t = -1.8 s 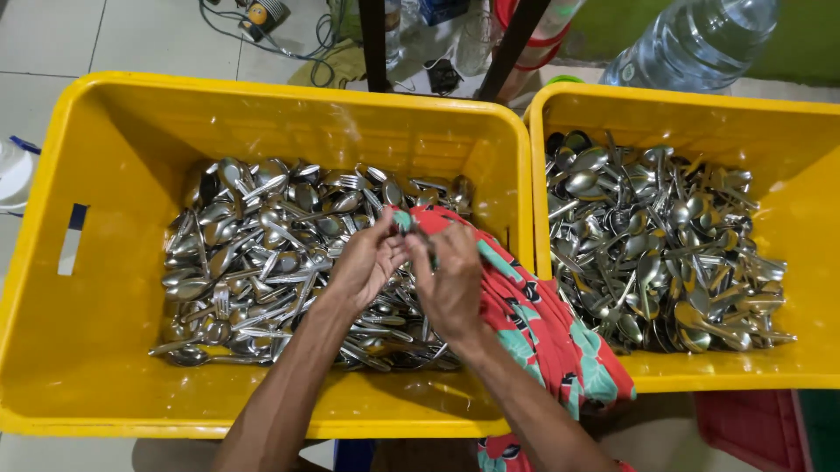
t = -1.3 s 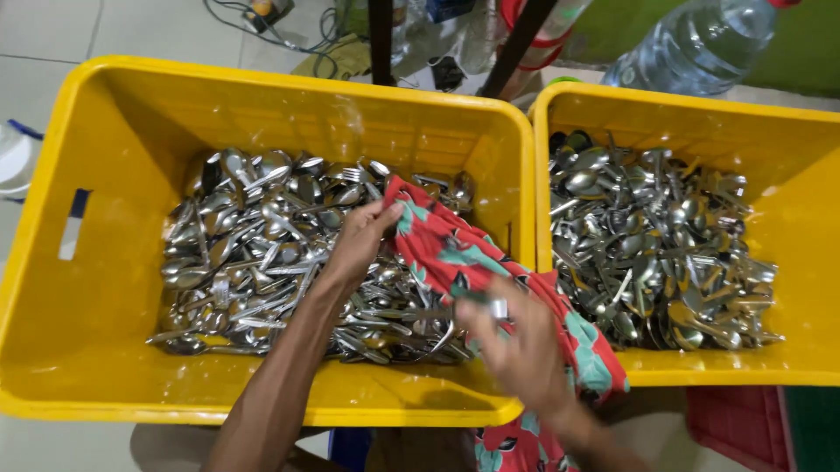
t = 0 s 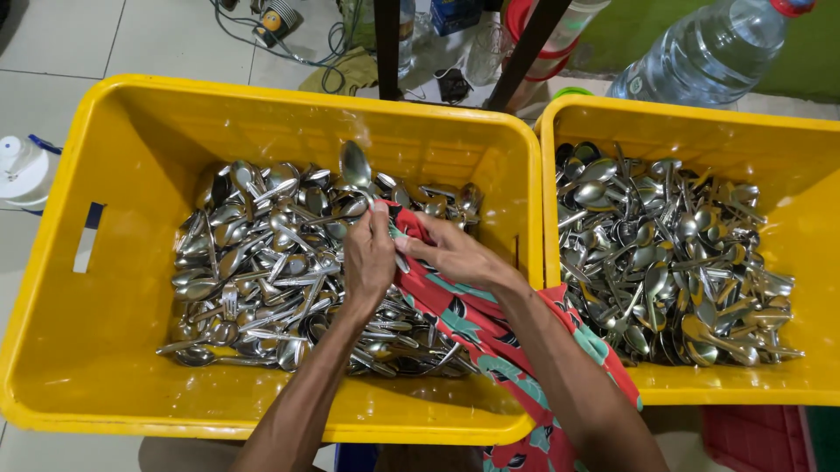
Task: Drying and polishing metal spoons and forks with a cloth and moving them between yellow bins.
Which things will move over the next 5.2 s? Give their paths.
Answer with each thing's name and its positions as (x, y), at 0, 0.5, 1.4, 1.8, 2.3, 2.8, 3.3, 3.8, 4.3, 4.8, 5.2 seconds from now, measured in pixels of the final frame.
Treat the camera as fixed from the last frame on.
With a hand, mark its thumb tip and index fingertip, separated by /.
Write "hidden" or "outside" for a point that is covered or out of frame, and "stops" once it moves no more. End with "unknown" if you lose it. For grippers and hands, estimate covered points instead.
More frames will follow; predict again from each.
red floral cloth: (486, 321) (493, 318) (491, 329) (481, 328) (481, 308) (484, 309) (481, 315) (492, 322) (506, 350) (499, 348) (498, 343)
metal spoon: (365, 190) (376, 190) (336, 198) hidden hidden hidden hidden hidden hidden hidden hidden
metal spoon: hidden hidden hidden hidden hidden hidden hidden (377, 210) (403, 219) stops
left hand: (379, 208)/(398, 234) (366, 209)/(388, 214) (340, 212)/(352, 201) (550, 279)/(566, 261) (491, 253)/(509, 264) (363, 208)/(373, 191) (356, 211)/(360, 206) (356, 234)/(367, 242) (387, 241)/(403, 254) (391, 244)/(401, 264) (386, 244)/(403, 262)
right hand: (407, 246)/(395, 227) (442, 200)/(448, 176) (432, 205)/(444, 204) (424, 211)/(431, 204) (453, 171)/(453, 172) (485, 155)/(473, 156) (464, 167)/(458, 160) (454, 187)/(457, 169) (415, 206)/(412, 207) (433, 196)/(431, 190) (431, 191)/(433, 186)

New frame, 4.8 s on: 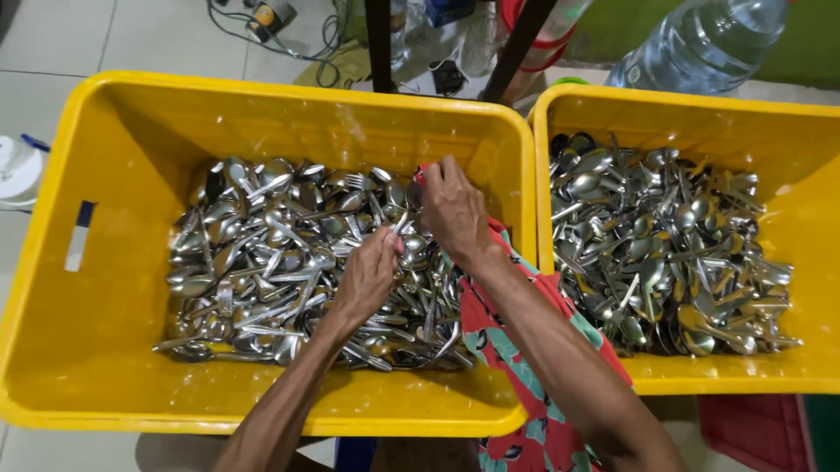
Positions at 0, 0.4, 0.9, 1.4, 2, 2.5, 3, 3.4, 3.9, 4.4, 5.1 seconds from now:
red floral cloth: (501, 341) (500, 336) (503, 338) (504, 344) (487, 318) (497, 338) (499, 346) (506, 350) (507, 347) (483, 304) (477, 305)
metal spoon: (403, 219) (403, 219) (401, 221) (401, 218) (391, 211) (398, 210) (397, 216) (397, 224) (397, 211) (413, 207) (427, 197)
left hand: (391, 237)/(402, 257) (387, 237)/(404, 255) (386, 238)/(400, 257) (386, 240)/(402, 257) (377, 233)/(393, 242) (385, 239)/(397, 251) (386, 239)/(397, 248) (388, 243)/(387, 248) (381, 233)/(396, 242) (385, 229)/(395, 246) (429, 230)/(432, 215)
right hand: (433, 188)/(431, 183) (432, 184)/(434, 179) (429, 192)/(427, 193) (417, 206)/(415, 208) (452, 163)/(444, 156) (418, 179)/(408, 167) (409, 202)/(395, 194) (407, 201)/(403, 201) (397, 206)/(391, 202) (457, 151)/(435, 163) (428, 182)/(451, 147)

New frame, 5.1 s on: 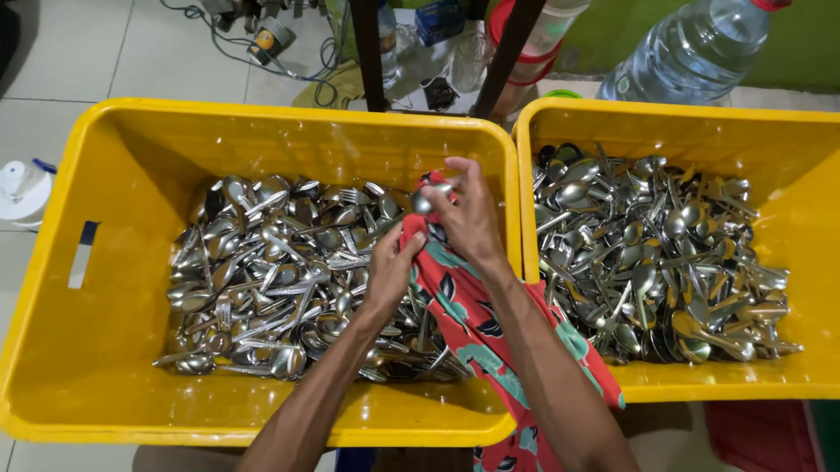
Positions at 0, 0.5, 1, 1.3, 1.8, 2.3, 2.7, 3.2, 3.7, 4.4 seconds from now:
red floral cloth: (472, 315) (478, 312) (497, 358) (494, 349) (497, 354) (491, 339) (488, 325) (498, 353) (495, 351) (493, 320)
metal spoon: (421, 210) (425, 221) (389, 199) (375, 193) (402, 195) (414, 225) (407, 197) (393, 202) (392, 213) (368, 230)
left hand: (424, 243)/(427, 228) (413, 232)/(420, 230) (393, 214)/(415, 221) (378, 229)/(402, 228) (386, 237)/(398, 238) (399, 240)/(411, 252) (370, 223)/(381, 226) (381, 241)/(377, 226) (370, 248)/(371, 229) (363, 254)/(364, 240)
right hand: (421, 195)/(443, 161) (437, 221)/(428, 200) (415, 231)/(413, 222) (409, 235)/(399, 212) (401, 220)/(395, 217) (435, 174)/(432, 177) (467, 169)/(461, 162) (395, 212)/(389, 199) (402, 199)/(401, 200) (482, 162)/(471, 159)

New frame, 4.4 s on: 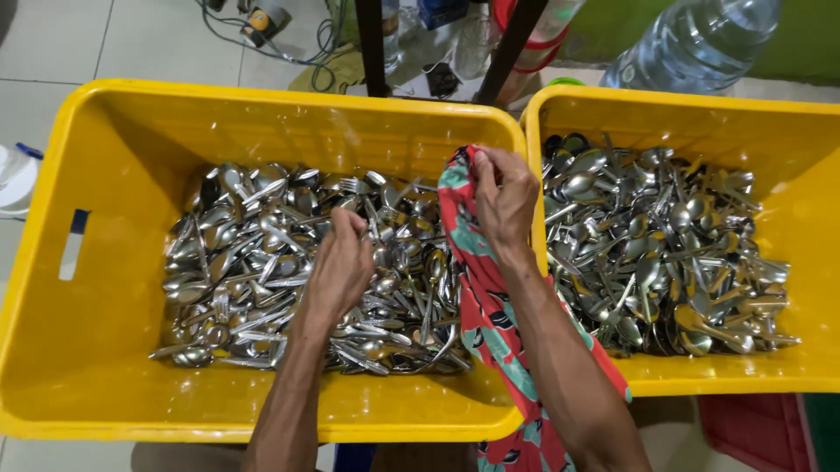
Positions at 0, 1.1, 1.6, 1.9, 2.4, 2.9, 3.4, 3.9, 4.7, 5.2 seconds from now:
red floral cloth: (492, 315) (483, 319) (491, 324) (483, 325) (486, 322) (493, 328) (500, 342) (470, 300) (466, 289) (470, 300)
metal spoon: (366, 223) (370, 225) (339, 223) (345, 199) (363, 195) (393, 231) (511, 96) hidden hidden hidden
left hand: (361, 247)/(361, 234) (381, 215)/(379, 225) (322, 197)/(330, 214) (371, 210)/(391, 209) (355, 216)/(379, 221) (386, 233)/(399, 234) (497, 160)/(502, 118) (388, 222)/(403, 222) (399, 223)/(403, 231) (353, 205)/(375, 189)
right hand: (483, 155)/(471, 151) (402, 227)/(395, 229) (392, 240)/(396, 262) (391, 229)/(395, 244) (421, 188)/(438, 163) (439, 161)/(442, 160) (453, 153)/(429, 154) (421, 188)/(421, 181) (438, 169)/(430, 176) (416, 235)/(408, 222)

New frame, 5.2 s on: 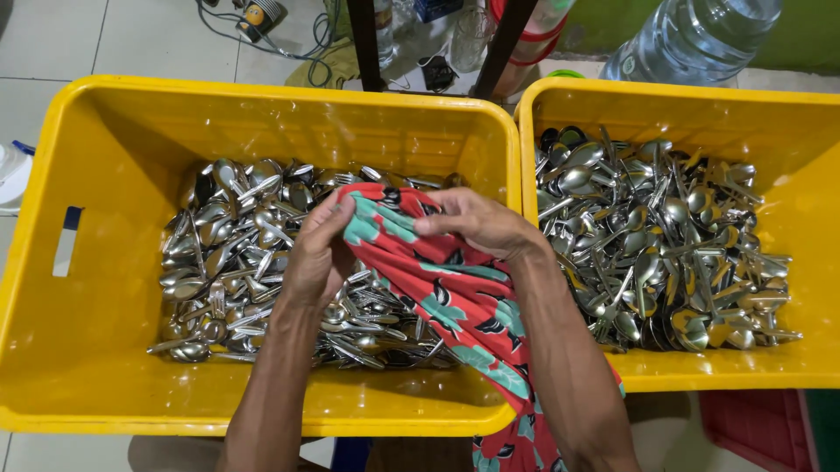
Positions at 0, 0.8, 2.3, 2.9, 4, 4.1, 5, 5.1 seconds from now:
red floral cloth: (466, 295) (477, 291) (492, 284) (499, 332) (491, 317) (491, 316) (498, 333) (502, 338)
left hand: (348, 199)/(370, 183) (407, 179)/(424, 162) (320, 239)/(313, 237) (373, 232)/(385, 246) (372, 232)/(391, 250) (367, 232)/(389, 246) (385, 241)/(385, 252) (377, 237)/(383, 250)
right hand: (412, 229)/(404, 217) (452, 181)/(447, 176) (499, 127)/(475, 158) (422, 178)/(427, 176) (458, 155)/(458, 159) (450, 158)/(449, 156) (411, 180)/(413, 181) (388, 213)/(385, 215)

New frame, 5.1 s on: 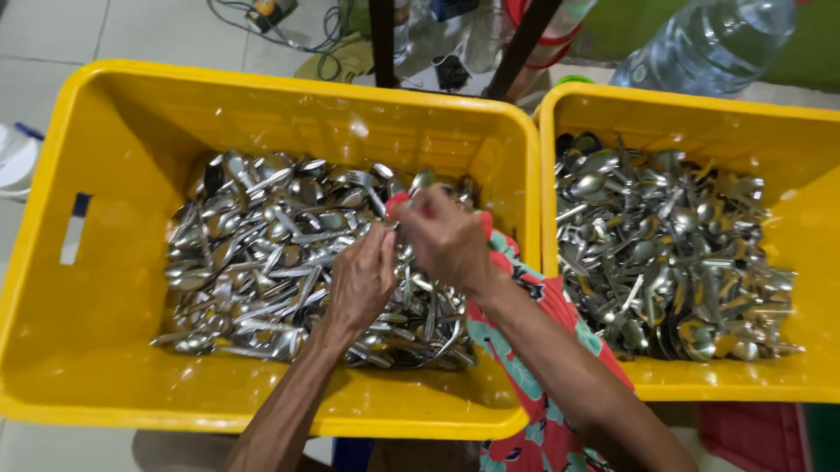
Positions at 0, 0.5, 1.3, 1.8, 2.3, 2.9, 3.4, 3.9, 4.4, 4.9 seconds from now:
red floral cloth: (512, 341) (507, 337) (505, 328) (509, 341) (481, 303) (477, 301) (483, 312) (488, 317) (487, 314) (493, 305)
metal spoon: (404, 214) (408, 213) (412, 194) (412, 195) (414, 177) (434, 178) (407, 198) (431, 221) (464, 202) (480, 139)
left hand: (388, 235)/(393, 249) (384, 234)/(395, 251) (373, 231)/(391, 246) (381, 226)/(403, 246) (376, 225)/(396, 240) (400, 240)/(414, 252) (406, 224)/(406, 203) (420, 240)/(431, 242) (430, 247)/(437, 256) (396, 225)/(401, 237)
right hand: (401, 211)/(397, 213) (433, 168)/(434, 174) (485, 156)/(480, 140) (409, 189)/(403, 173) (435, 190)/(433, 192) (438, 195)/(430, 185) (411, 223)/(413, 228) (435, 191)/(436, 207) (491, 152)/(481, 167) (506, 152)/(494, 156)

